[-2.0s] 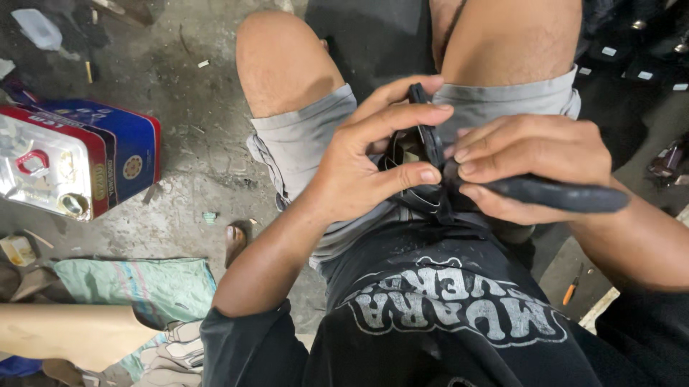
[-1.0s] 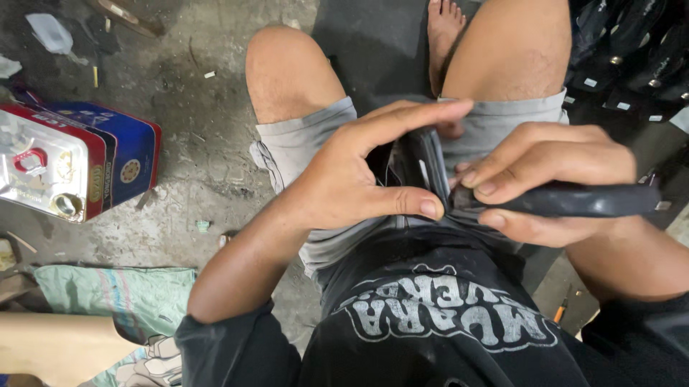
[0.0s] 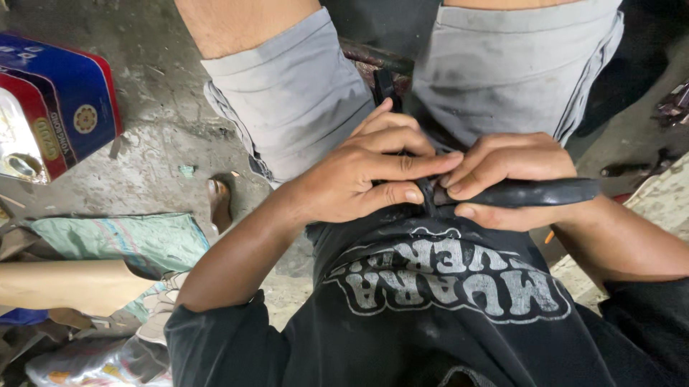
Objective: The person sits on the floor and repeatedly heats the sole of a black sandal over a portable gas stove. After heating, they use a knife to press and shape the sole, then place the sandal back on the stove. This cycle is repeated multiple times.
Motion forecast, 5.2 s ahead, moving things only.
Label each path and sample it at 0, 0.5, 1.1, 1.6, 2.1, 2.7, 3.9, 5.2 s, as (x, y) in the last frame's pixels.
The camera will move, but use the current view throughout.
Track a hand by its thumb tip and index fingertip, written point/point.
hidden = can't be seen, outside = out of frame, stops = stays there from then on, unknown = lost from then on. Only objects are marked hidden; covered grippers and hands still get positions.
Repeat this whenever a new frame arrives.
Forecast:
black strappy sandal: (415, 156) (404, 143) (412, 140) (412, 139) (428, 126) (407, 131) (410, 129) (430, 143)
hammer with black wrapped handle: (515, 193) (518, 196) (520, 196) (513, 194) (530, 191) (516, 202) (527, 201) (531, 170)
left hand: (420, 209)/(456, 165) (423, 213)/(459, 175) (428, 228)/(432, 113) (420, 206)/(429, 121) (451, 167)/(434, 58) (420, 210)/(414, 87) (400, 176)/(414, 77) (433, 168)/(429, 48)
right hand: (460, 210)/(460, 193) (463, 209)/(465, 192) (463, 222)/(456, 205) (460, 214)/(454, 199) (463, 181)/(487, 143) (461, 213)/(460, 198) (475, 218)/(473, 205) (481, 186)/(481, 170)

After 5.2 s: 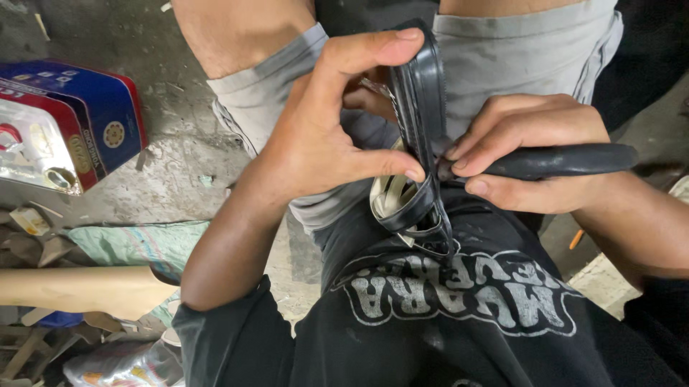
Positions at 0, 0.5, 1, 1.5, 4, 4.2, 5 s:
black strappy sandal: (418, 145) (422, 147) (518, 52) outside outside outside hidden
hammer with black wrapped handle: (536, 162) (546, 173) (566, 118) (585, 64) stops
left hand: (419, 171)/(393, 55) (420, 171)/(397, 43) (538, 128)/outside outside outside (465, 37)/outside outside
right hand: (471, 185)/(468, 169) (481, 189)/(465, 165) (606, 134)/(610, 57) outside outside outside outside

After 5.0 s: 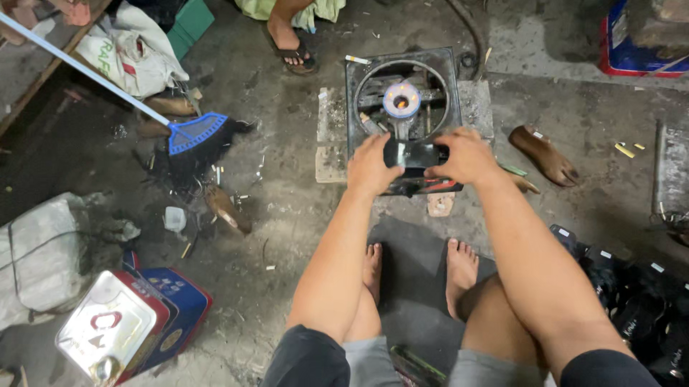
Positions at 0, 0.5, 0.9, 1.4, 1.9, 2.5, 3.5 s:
black sandal sole: (416, 154) (406, 166) (404, 161) (414, 123) (424, 111) (423, 155) (487, 145)
left hand: (398, 174)/(384, 137) (394, 183)/(382, 151) (395, 183)/(382, 170) (377, 159)/(355, 128) (380, 164)/(368, 134) (385, 182)/(377, 164) (428, 182)/(421, 170)
right hand: (431, 175)/(438, 142) (424, 175)/(437, 159) (429, 180)/(442, 170) (443, 150)/(460, 131) (443, 136)/(463, 121) (449, 162)/(461, 137) unknown

